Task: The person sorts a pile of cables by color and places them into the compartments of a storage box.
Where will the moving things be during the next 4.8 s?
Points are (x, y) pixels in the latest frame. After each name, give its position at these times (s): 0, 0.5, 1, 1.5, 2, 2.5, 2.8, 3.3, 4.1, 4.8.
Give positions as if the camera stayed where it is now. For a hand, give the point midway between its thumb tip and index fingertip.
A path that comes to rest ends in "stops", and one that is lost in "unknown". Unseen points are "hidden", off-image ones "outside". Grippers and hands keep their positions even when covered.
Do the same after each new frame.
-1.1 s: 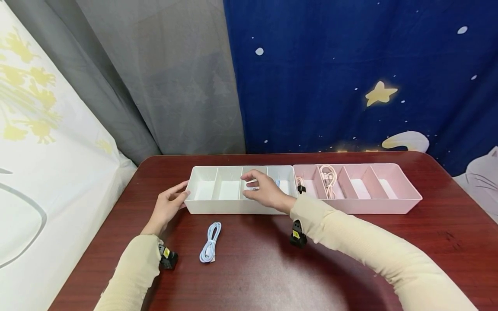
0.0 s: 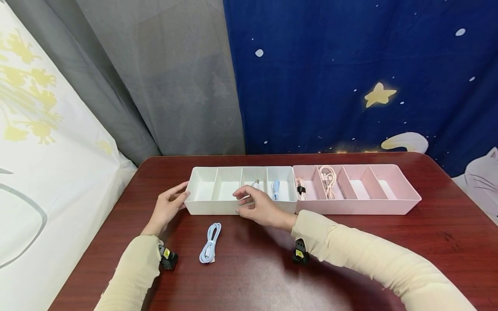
right hand: (231, 204) (223, 214) (218, 223) (214, 228) (213, 229) (212, 229) (211, 230) stops

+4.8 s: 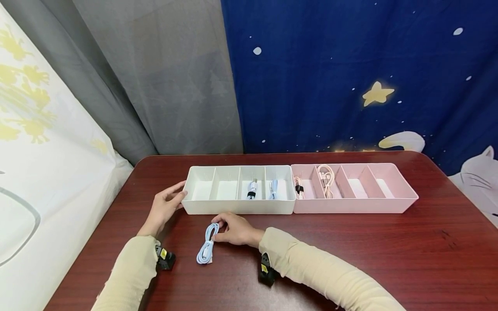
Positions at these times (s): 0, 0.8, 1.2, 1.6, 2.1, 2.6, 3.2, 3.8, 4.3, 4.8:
light blue coiled cable: (208, 244) (207, 246) (208, 247) (209, 247) (211, 247) (213, 247) (214, 249) (214, 252) (219, 255) (223, 259)
right hand: (207, 233) (206, 232) (206, 232) (207, 232) (208, 232) (209, 231) (208, 234) (210, 236) (213, 240) (217, 242)

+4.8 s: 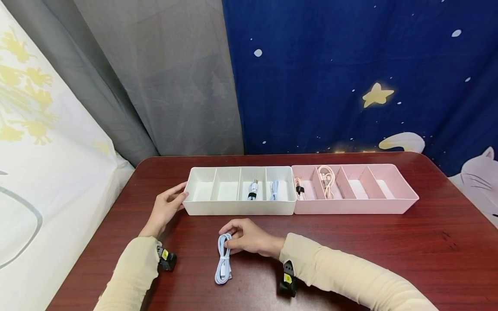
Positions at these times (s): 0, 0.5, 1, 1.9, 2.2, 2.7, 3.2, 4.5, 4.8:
light blue coiled cable: (224, 259) (227, 249) (229, 240) (224, 218) (224, 210) (225, 200) (225, 187) (221, 176) (223, 177)
right hand: (218, 242) (221, 232) (222, 224) (216, 201) (217, 193) (218, 183) (218, 172) (214, 161) (216, 163)

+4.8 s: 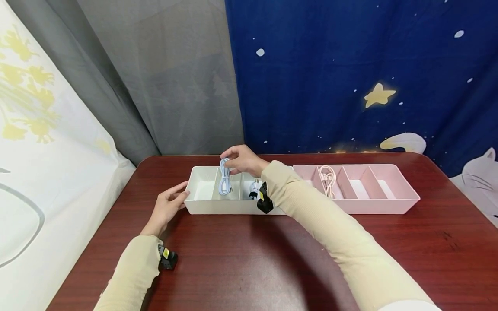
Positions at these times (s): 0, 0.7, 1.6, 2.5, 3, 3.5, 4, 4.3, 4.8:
light blue coiled cable: (225, 176) (224, 184) (223, 186) stops
right hand: (217, 163) (217, 172) (215, 176) (213, 180) stops

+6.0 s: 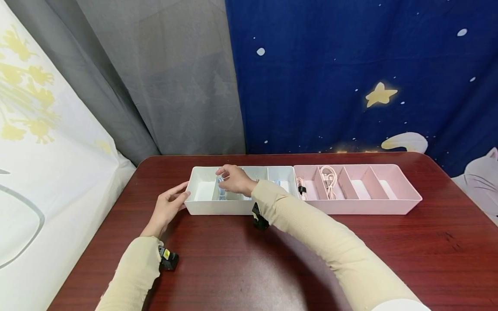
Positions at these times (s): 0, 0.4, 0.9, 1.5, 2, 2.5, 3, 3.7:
right hand: (213, 180) (213, 180) (213, 180) (217, 178) (223, 186) (233, 195) (249, 198) unknown

